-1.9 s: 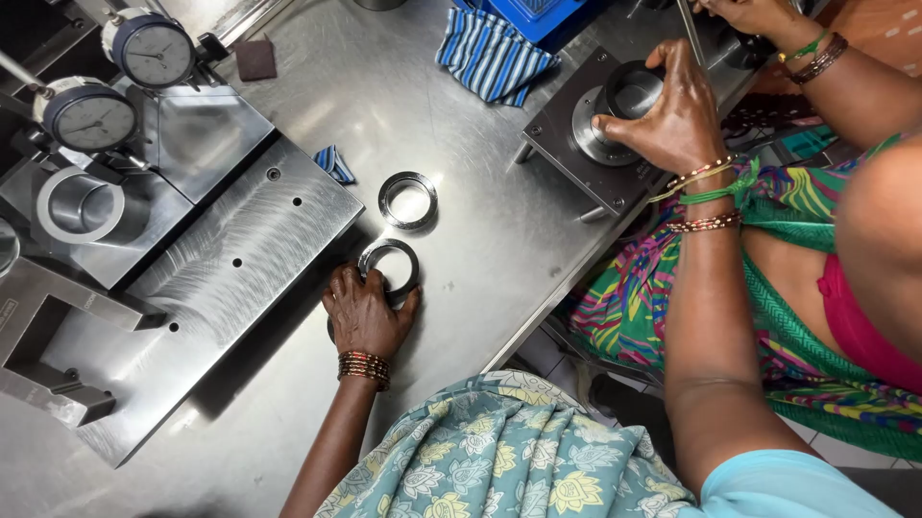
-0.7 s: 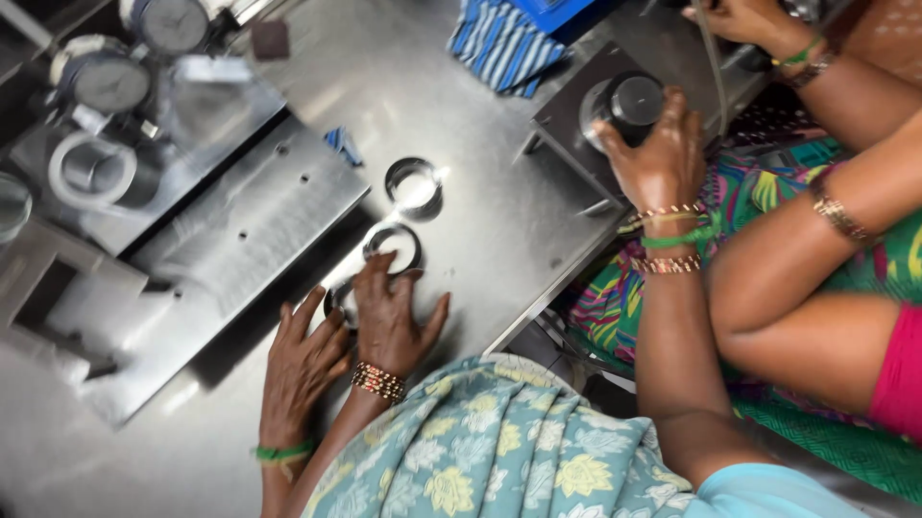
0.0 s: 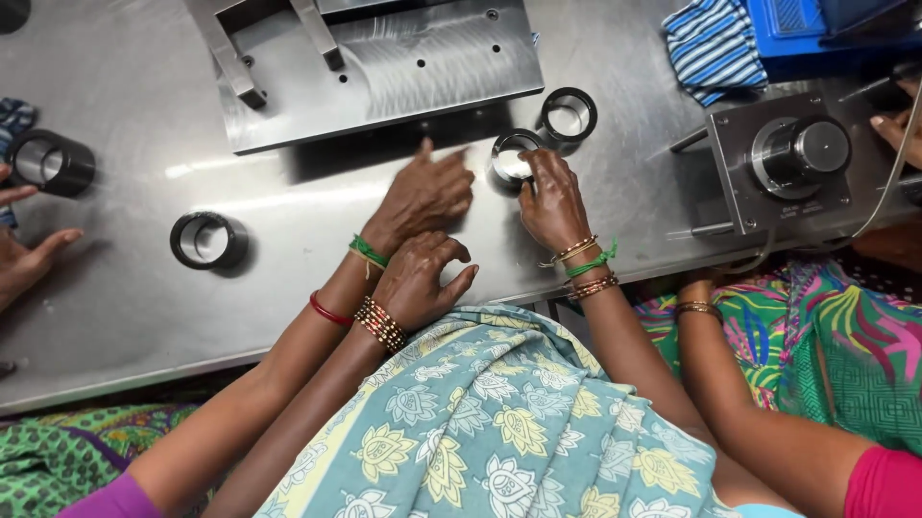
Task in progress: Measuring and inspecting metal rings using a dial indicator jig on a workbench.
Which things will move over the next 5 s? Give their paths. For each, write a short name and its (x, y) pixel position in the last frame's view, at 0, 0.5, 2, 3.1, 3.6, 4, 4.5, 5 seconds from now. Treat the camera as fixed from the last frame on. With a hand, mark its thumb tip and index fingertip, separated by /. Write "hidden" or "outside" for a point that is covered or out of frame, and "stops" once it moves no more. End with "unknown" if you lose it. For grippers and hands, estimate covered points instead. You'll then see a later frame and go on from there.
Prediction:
black metal ring: (807, 151) hidden (846, 198) (848, 201) (863, 200) (863, 200) hidden hidden
left hand: (473, 272)/(460, 266) (499, 201)/(498, 161) (520, 255)/(506, 256) (520, 258)/(507, 258) (522, 254)/(509, 255) (521, 258)/(508, 259) (522, 259)/(509, 261) (518, 265)/(507, 265)
right hand: (526, 185)/(523, 155) (797, 110)/(888, 96) (794, 222)/(848, 162) (870, 197)/(898, 157) (878, 188)/(893, 198) (614, 252)/(623, 268) (591, 264)/(622, 259) (602, 256)/(622, 255)

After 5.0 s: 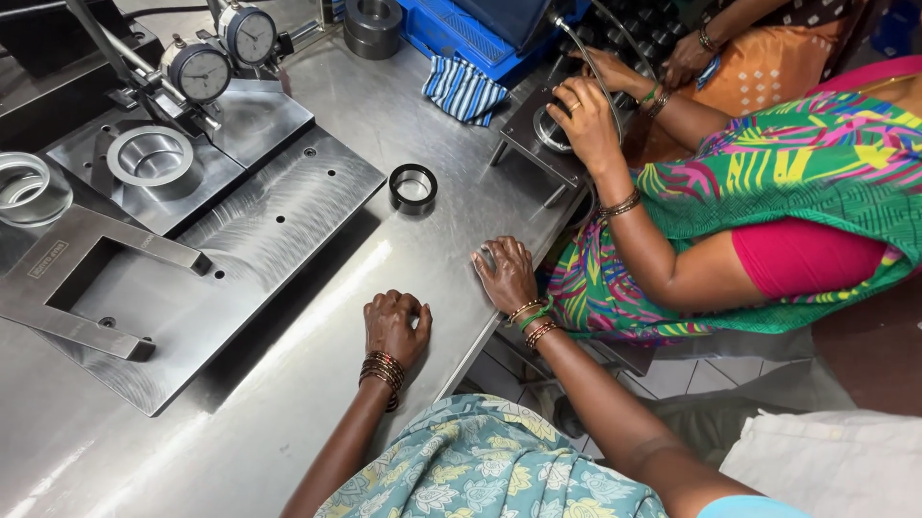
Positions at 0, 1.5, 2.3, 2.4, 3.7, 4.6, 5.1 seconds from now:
right hand: (474, 257)/(485, 246) (475, 258)/(487, 248) (476, 258)/(487, 250) (476, 258)/(487, 250) (475, 258)/(486, 249) (478, 251)/(488, 244) (401, 213)/(409, 193)

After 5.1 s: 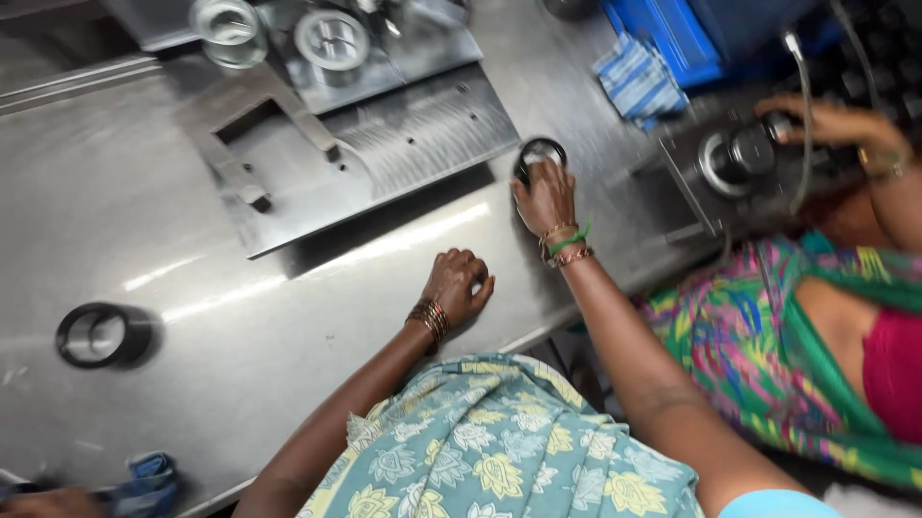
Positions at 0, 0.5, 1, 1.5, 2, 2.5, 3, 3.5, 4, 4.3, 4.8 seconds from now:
black metal ring: (542, 160) (582, 139) (462, 30) (459, 33) (420, 130) (298, 163) (285, 126) (309, 148) (354, 318) (241, 378) (222, 369)
black metal ring: (746, 152) (746, 152) (746, 152) (746, 152) (746, 152) (746, 152) (795, 153) (846, 155) (838, 168) (836, 116) (483, 286)
left hand: (490, 279)/(479, 285) (384, 296)/(378, 305) (380, 275)/(375, 285) (378, 272)/(373, 284) (376, 272)/(369, 287) (326, 313)/(320, 327) (337, 136)/(295, 134) (357, 164)/(335, 172) (400, 310)/(379, 339) (291, 359)/(266, 388) (310, 371)/(254, 368)
right hand: (510, 179)/(526, 164) (566, 143)/(574, 145) (444, 71)/(455, 47) (438, 55)/(448, 34) (416, 167)/(421, 142) (304, 217)/(307, 198) (360, 192)/(336, 165) (751, 154)/(814, 134) (769, 168)/(857, 144) (765, 122)/(829, 88) (465, 301)/(479, 275)

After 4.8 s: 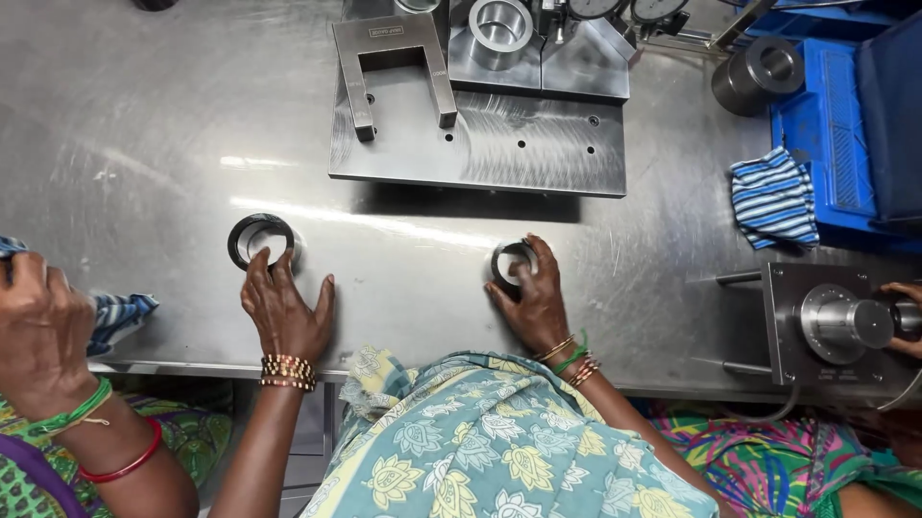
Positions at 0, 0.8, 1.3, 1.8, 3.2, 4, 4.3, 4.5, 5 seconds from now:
black metal ring: (514, 266) (601, 85) (595, 47) (514, 132) (431, 119) (457, 70) (451, 70) (451, 70) (460, 94)
left hand: (329, 278)/(287, 252) (333, 298)/(295, 273) (331, 296)/(295, 273) (324, 300)/(285, 280) (378, 275)/(354, 252) (490, 121)/(476, 80) (476, 117)/(455, 80) (484, 114)/(450, 97) (483, 120)/(453, 124)
right hand: (489, 287)/(514, 269) (568, 107)/(585, 98) (568, 63)/(585, 48) (491, 163)/(504, 140) (425, 175)/(430, 132) (613, 317)/(633, 315) (620, 310)/(642, 305) stops

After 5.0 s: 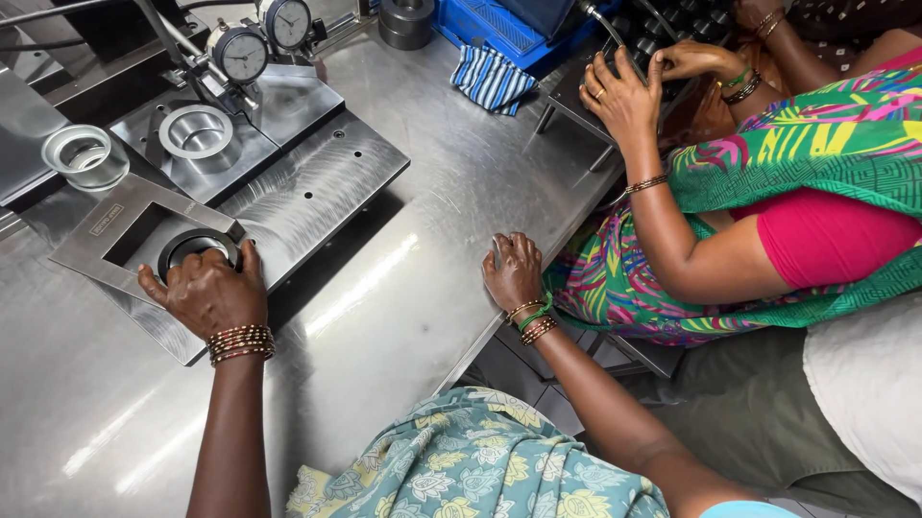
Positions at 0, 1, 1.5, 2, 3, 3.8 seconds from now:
black metal ring: (199, 259) (306, 325) (237, 388) (207, 408) (133, 455) hidden
left hand: (245, 249)/(227, 276) (348, 319)/(323, 346) (274, 373)/(254, 401) unknown
right hand: (490, 254)/(498, 236) (492, 254)/(501, 236) (493, 252)/(502, 232) (492, 253)/(500, 234) (496, 253)/(500, 243) (496, 268)/(496, 255)

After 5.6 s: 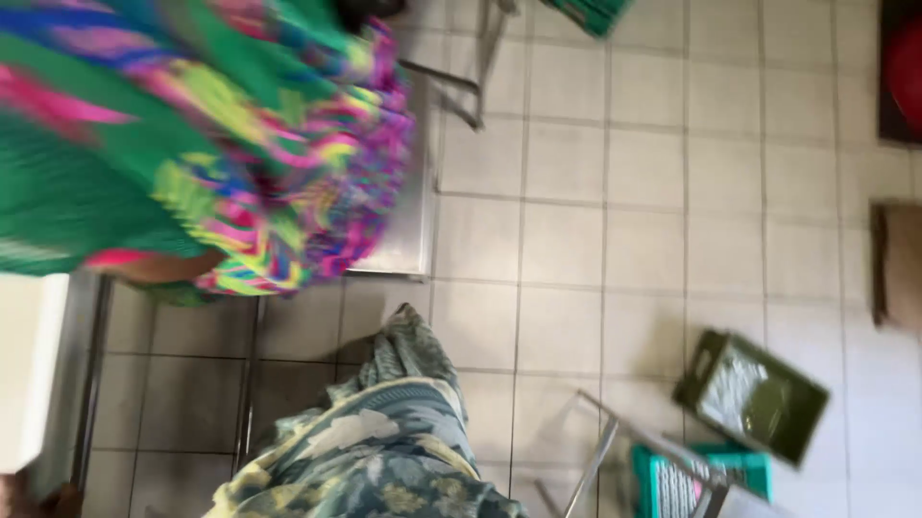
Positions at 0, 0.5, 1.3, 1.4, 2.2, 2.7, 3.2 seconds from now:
right hand: (647, 484)/(652, 478) (394, 168)/(396, 158) (34, 88)/(14, 68) outside outside (308, 239)/(316, 233) outside

